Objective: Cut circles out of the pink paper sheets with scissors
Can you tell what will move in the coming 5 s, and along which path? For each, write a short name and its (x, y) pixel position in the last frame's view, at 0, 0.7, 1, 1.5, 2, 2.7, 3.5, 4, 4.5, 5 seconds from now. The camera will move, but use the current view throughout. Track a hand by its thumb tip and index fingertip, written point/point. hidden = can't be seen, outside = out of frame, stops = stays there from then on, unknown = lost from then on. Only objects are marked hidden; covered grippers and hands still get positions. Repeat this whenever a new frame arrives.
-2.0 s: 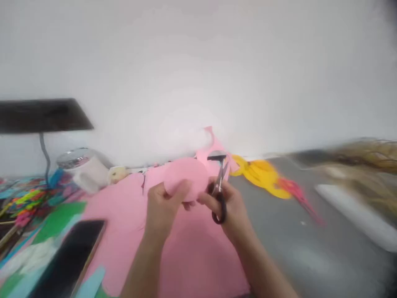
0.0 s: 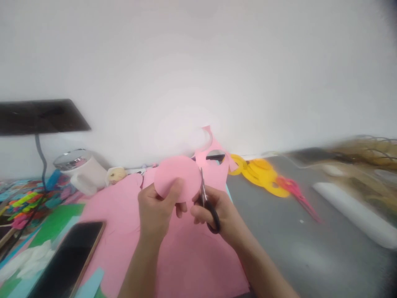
black-handled scissors: (207, 204) (206, 205) (222, 192) (208, 200) (206, 203) (206, 203) (206, 204) (206, 204) (206, 203) (223, 189)
right hand: (187, 208)/(195, 206) (188, 211)/(195, 208) (202, 187)/(206, 186) (189, 202)/(195, 197) (187, 212)/(195, 206) (188, 208)/(196, 206) (186, 211)/(196, 206) (186, 210)/(196, 206) (187, 210)/(196, 205) (205, 182)/(209, 180)

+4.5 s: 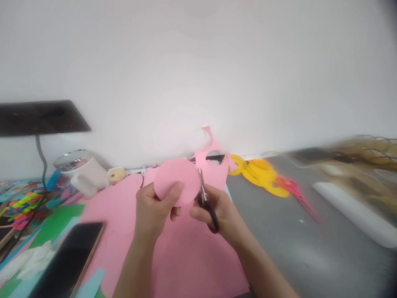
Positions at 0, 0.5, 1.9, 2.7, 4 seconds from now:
black-handled scissors: (205, 203) (223, 189) (206, 203) (204, 203) (236, 186)
left hand: (182, 183)/(175, 206) (185, 186)/(177, 205) (182, 182)/(177, 207) (178, 185)/(170, 207) (151, 183)/(151, 183)
right hand: (186, 210)/(195, 205) (205, 182)/(208, 181) (186, 207)/(194, 204) (186, 215)/(202, 209) (225, 177)/(232, 174)

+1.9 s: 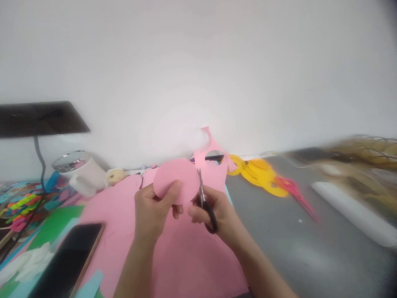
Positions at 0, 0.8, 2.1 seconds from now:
black-handled scissors: (205, 204) (203, 204) (235, 186)
left hand: (181, 183)/(176, 208) (177, 185)/(169, 208) (150, 184)/(150, 184)
right hand: (185, 208)/(193, 205) (185, 216)/(201, 210) (224, 177)/(231, 174)

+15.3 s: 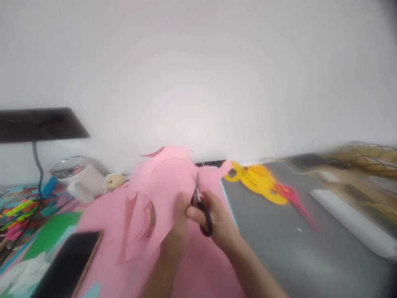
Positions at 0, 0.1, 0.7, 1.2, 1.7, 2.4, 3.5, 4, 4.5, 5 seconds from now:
left hand: (183, 193)/(182, 194) (183, 192)/(181, 194) (185, 195)/(185, 195) (184, 193)/(182, 193) (184, 194)/(185, 211) (183, 193)/(185, 197) (184, 193)/(183, 196) (183, 192)/(183, 215) (184, 193)/(178, 219) (179, 193)/(174, 194)
right hand: (181, 212)/(201, 208) (181, 213)/(203, 208) (181, 214)/(206, 207) (182, 213)/(201, 207) (180, 211)/(194, 203) (180, 214)/(196, 205) (180, 213)/(201, 206) (179, 214)/(197, 207) (180, 215)/(189, 209) (177, 219)/(195, 215)

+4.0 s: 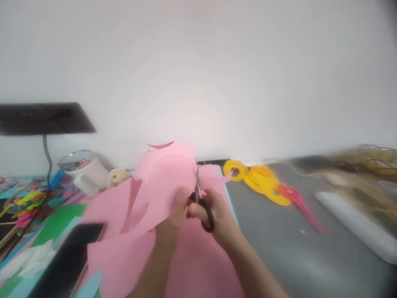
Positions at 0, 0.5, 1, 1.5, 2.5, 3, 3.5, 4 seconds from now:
left hand: (186, 188)/(185, 210) (186, 188)/(180, 214) (182, 188)/(176, 190) (182, 187)/(179, 193) (182, 190)/(175, 192) (183, 188)/(177, 189) (184, 189)/(181, 197) (182, 188)/(179, 200)
right hand: (181, 208)/(199, 203) (182, 209)/(191, 205) (179, 213)/(196, 210) (181, 210)/(199, 214) (182, 211)/(194, 218) (178, 213)/(185, 203) (180, 210)/(187, 203) (180, 210)/(188, 205)

